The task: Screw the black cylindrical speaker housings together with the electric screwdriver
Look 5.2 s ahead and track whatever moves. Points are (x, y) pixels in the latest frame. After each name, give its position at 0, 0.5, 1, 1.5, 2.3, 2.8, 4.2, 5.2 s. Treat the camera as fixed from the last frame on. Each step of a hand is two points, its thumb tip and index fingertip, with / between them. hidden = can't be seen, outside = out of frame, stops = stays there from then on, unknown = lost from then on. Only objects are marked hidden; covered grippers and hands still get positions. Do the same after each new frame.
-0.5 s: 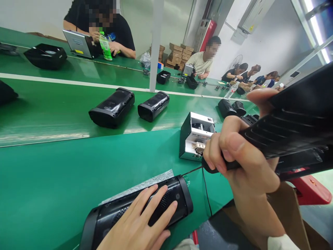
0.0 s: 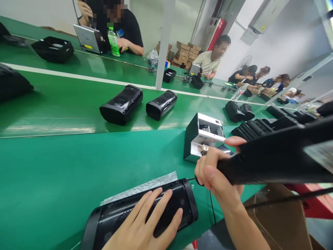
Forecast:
black electric screwdriver: (285, 153) (260, 157) outside outside hidden (231, 148) (318, 120) hidden
black cylindrical speaker housing: (140, 215) (140, 220) (141, 204) (144, 209) (144, 212) (146, 217) (144, 215) (150, 213)
left hand: (166, 228)/(180, 207) (166, 231)/(183, 208) (166, 213)/(181, 193) (172, 222)/(179, 203) (169, 223)/(180, 206) (175, 225)/(179, 203) (174, 222)/(181, 205) (181, 221)/(182, 204)

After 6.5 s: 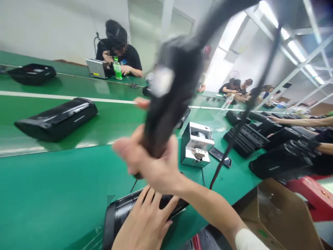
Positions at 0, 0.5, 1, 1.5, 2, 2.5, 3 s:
black electric screwdriver: (165, 104) (236, 111) (235, 114) (114, 90) (104, 96) (118, 142) (96, 140)
black cylindrical speaker housing: (143, 214) (147, 200) (147, 206) (152, 206) (152, 205) (153, 202) (148, 207)
left hand: (159, 211)/(177, 190) (164, 207)/(178, 189) (171, 208)/(177, 193) (178, 209)/(179, 191) (178, 209)/(180, 192) (175, 209)/(179, 195) (171, 211)/(174, 183)
right hand: (112, 140)/(141, 141) (210, 121)/(218, 118) (198, 118)/(211, 123) unknown

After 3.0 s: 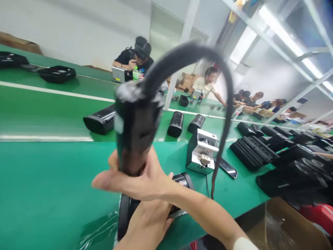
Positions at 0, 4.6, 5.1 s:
black cylindrical speaker housing: (155, 201) (156, 192) (158, 191)
left hand: (175, 209)/(181, 183) (175, 195)/(178, 176) (176, 196)/(179, 177)

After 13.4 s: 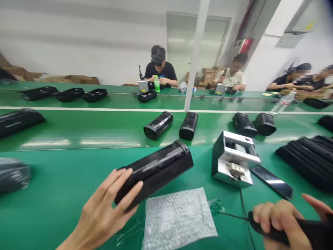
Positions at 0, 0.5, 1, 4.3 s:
black electric screwdriver: (307, 233) outside (317, 130) (266, 146)
black cylindrical speaker housing: (153, 174) (162, 187) (172, 204) (170, 203)
right hand: (285, 211)/(320, 199) (306, 148)/outside (258, 144)/(275, 137) (238, 136)/(265, 162)

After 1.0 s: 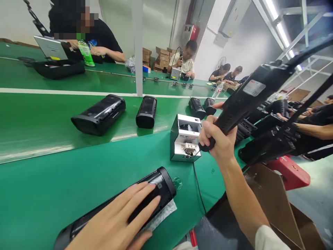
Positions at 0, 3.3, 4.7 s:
black electric screwdriver: (240, 104) (210, 122) hidden
left hand: (147, 220)/(165, 198) (159, 219)/(168, 203) unknown
right hand: (204, 122)/(215, 114) (185, 115)/(209, 139) unknown

